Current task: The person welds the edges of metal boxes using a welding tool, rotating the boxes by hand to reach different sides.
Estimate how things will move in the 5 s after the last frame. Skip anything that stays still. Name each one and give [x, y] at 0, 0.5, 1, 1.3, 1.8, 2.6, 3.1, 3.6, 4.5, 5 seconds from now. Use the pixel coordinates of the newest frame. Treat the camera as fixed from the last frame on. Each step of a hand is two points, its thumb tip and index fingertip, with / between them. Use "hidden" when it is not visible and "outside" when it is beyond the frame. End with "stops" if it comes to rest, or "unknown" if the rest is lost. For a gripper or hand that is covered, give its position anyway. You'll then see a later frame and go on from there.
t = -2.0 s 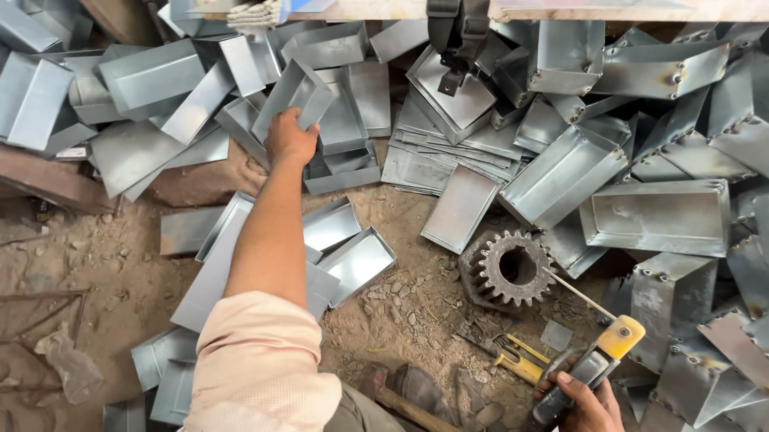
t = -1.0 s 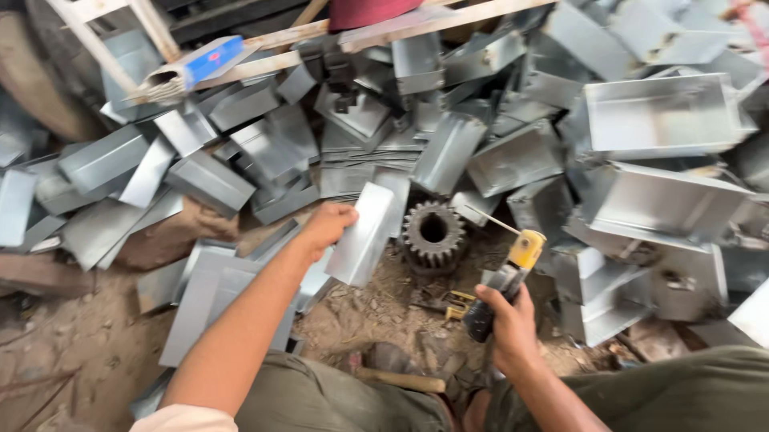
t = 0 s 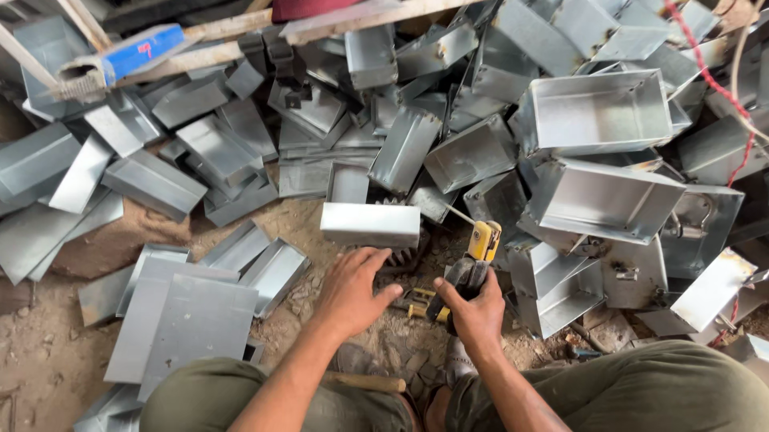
left hand: [398, 292]/[383, 251] [365, 243]/[353, 210] [364, 246]/[359, 213] [364, 247]/[360, 214] [364, 247]/[360, 215] [362, 246]/[359, 215] [362, 246]/[359, 215] [361, 247]/[358, 215] [361, 249]/[358, 214] [360, 242]/[358, 214]

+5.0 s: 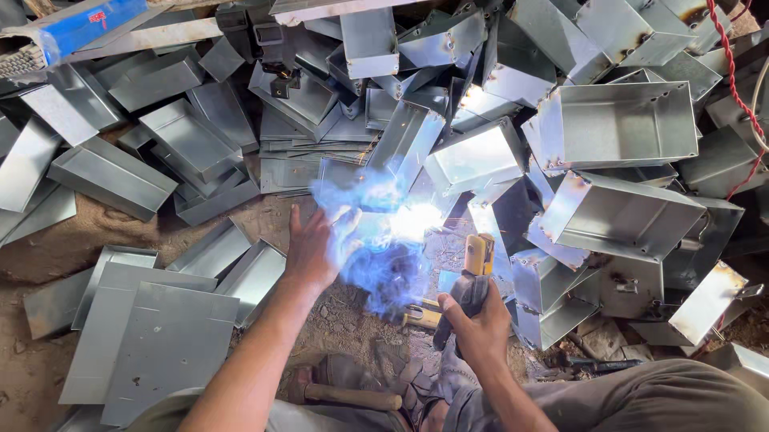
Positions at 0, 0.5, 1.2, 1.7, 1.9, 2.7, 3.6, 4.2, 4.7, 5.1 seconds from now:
left hand: [359, 244]/[356, 214] [360, 249]/[357, 213] [356, 241]/[364, 204] [463, 367]/[436, 309] [451, 347]/[434, 325] [443, 347]/[433, 332] [453, 359]/[437, 338] [449, 353]/[436, 331] [448, 360]/[434, 338] [444, 361]/[433, 342]
right hand: [446, 298]/[464, 289] [444, 293]/[464, 286] [444, 296]/[462, 288] [444, 297]/[464, 291] [443, 298]/[462, 293] [440, 303]/[460, 295] [446, 310]/[462, 302] stops

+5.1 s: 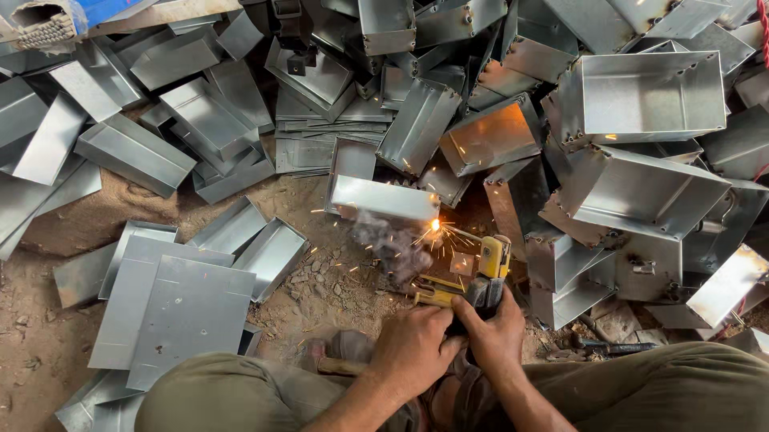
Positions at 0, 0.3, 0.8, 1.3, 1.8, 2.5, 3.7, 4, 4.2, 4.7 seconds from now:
yellow and black welding electrode holder: [485, 286] [491, 286] [494, 282] [500, 273] [499, 269] [490, 269] [475, 292] stops
left hand: [456, 348]/[445, 329] [463, 342]/[450, 326] [416, 266]/[410, 249] [374, 227]/[384, 210] [397, 188]/[403, 175] [373, 208]/[380, 200] [454, 357]/[442, 342] stops
right hand: [457, 302]/[477, 294] [463, 296]/[483, 291] [463, 290]/[480, 284] [470, 279]/[485, 278] [468, 278]/[484, 277] [460, 278]/[478, 275] [451, 307]/[470, 301] [450, 305]/[471, 297] [449, 305]/[470, 297] [451, 309]/[471, 286]

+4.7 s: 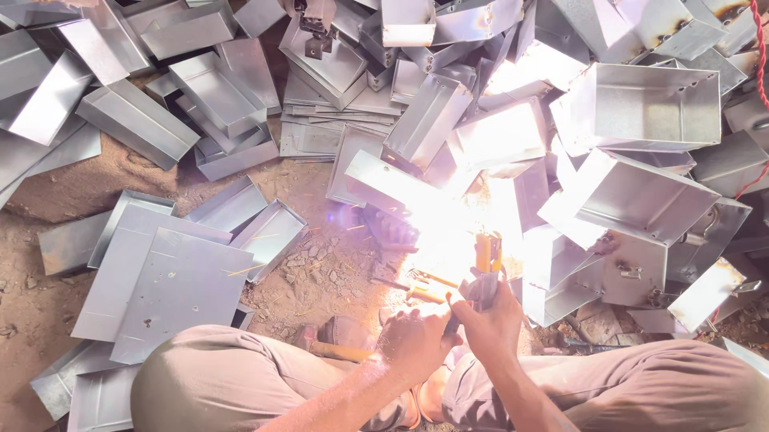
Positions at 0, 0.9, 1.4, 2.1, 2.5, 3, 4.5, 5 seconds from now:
yellow and black welding electrode holder: [481, 281] [489, 273] [488, 272] [495, 267] [495, 261] [493, 262] [515, 254] [495, 261]
left hand: [459, 341]/[444, 328] [463, 338]/[452, 305] [464, 339]/[450, 318] [469, 340]/[457, 287] [469, 340]/[455, 286] [470, 340]/[456, 287] [424, 195]/[422, 188] [461, 263]/[451, 238]
right hand: [454, 295]/[474, 275] [461, 279]/[478, 277] [459, 281]/[478, 278] [468, 273]/[482, 267] [468, 268]/[482, 263] [465, 268]/[480, 269] [486, 256]/[501, 257] [469, 264]/[484, 265]

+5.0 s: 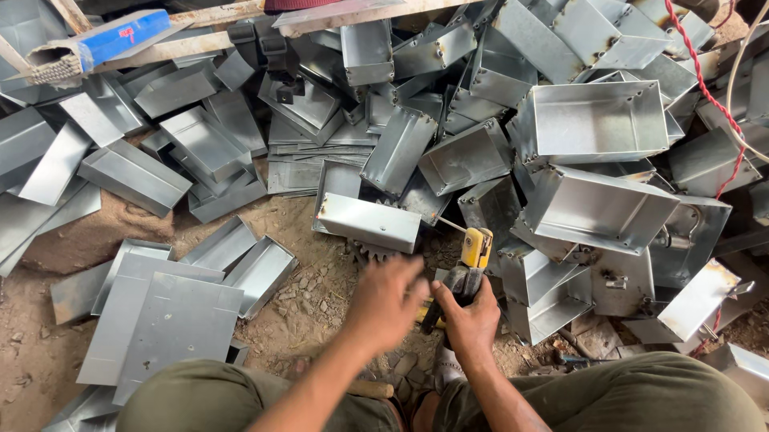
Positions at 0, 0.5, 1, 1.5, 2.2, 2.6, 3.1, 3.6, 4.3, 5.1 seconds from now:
yellow and black welding electrode holder: [464, 277] [460, 279] [461, 277] [467, 279] [460, 280] [462, 279] [466, 284] [462, 286] [461, 288] [463, 293]
left hand: [426, 283]/[418, 258] [434, 335]/[419, 328] [435, 333]/[421, 329] [428, 336]/[421, 328] [431, 337]/[422, 333] [434, 339]/[428, 329] [436, 343]/[425, 339] [433, 348]/[419, 345] [433, 349]/[422, 341] [438, 359]/[422, 352]
right hand: [437, 283]/[455, 282] [434, 287]/[451, 282] [433, 288]/[450, 282] [438, 290]/[456, 283] [434, 290]/[452, 284] [439, 293]/[455, 293] [441, 294]/[458, 295] [436, 298]/[455, 294] [435, 300]/[454, 297] [438, 305]/[452, 299]

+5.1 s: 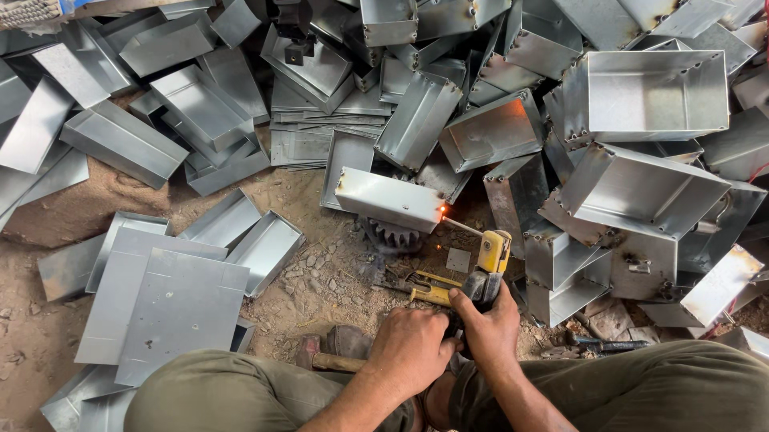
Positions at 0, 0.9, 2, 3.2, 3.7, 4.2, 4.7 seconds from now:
yellow and black welding electrode holder: [483, 280] [477, 280] [494, 271] [496, 270] [497, 267] [481, 267] [470, 268]
left hand: [456, 348]/[439, 339] [453, 348]/[436, 339] [408, 275]/[395, 265] [385, 215]/[377, 215] [381, 158]/[382, 162] [369, 205]/[377, 193] [373, 224]/[371, 211]
right hand: [456, 291]/[470, 284] [452, 295]/[466, 291] [464, 277]/[476, 276] [467, 274]/[479, 272] [467, 270]/[479, 270] [455, 276]/[470, 274] [447, 279]/[465, 276]

